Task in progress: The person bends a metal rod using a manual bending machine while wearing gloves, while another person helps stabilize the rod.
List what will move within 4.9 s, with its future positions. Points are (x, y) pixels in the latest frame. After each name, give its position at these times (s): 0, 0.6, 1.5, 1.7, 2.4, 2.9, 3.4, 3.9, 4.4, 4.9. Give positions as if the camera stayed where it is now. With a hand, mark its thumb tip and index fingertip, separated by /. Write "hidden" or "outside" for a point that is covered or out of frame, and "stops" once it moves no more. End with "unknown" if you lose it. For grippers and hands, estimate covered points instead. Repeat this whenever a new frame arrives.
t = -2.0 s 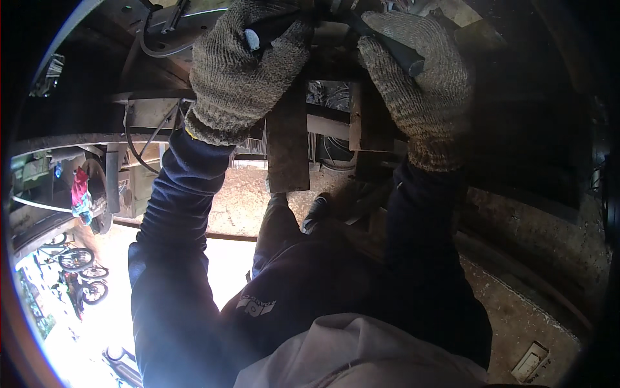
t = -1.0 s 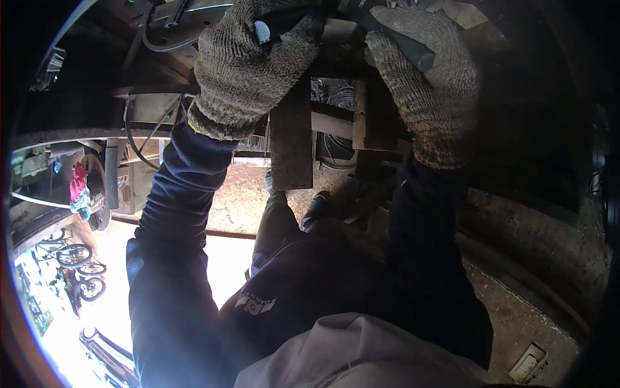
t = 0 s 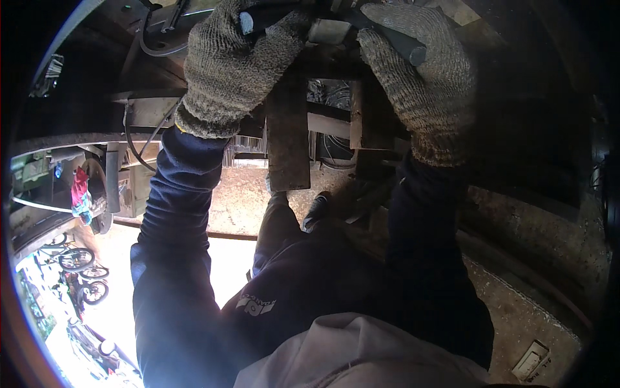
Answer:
left hand: (288, 28)/(294, 4) (296, 25)/(297, 3) (306, 11)/outside (303, 15)/outside (309, 12)/outside (313, 17)/outside (324, 8)/outside (322, 6)/outside (322, 6)/outside (321, 5)/outside

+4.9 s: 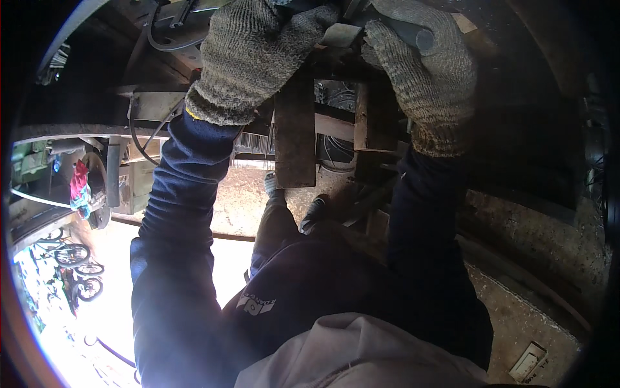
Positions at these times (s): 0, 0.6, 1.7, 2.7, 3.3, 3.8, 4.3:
right hand: (368, 29)/(387, 6) (371, 26)/(390, 4) (373, 29)/(390, 3) (365, 32)/(382, 2) (364, 30)/(391, 4) (368, 28)/outside (376, 36)/(392, 7)

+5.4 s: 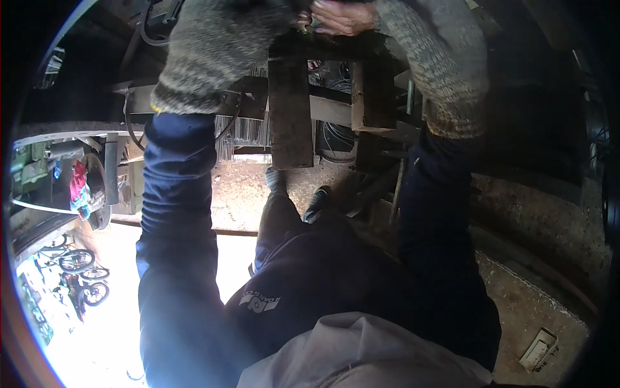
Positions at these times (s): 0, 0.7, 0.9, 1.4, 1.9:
left hand: outside (220, 71)/(209, 48) (228, 75)/(221, 53) (227, 77)/(221, 56) (222, 63)/(213, 44)
right hand: (387, 3)/outside (429, 94)/(436, 71) (429, 101)/(438, 80) (422, 105)/(424, 89) (427, 98)/(430, 83)

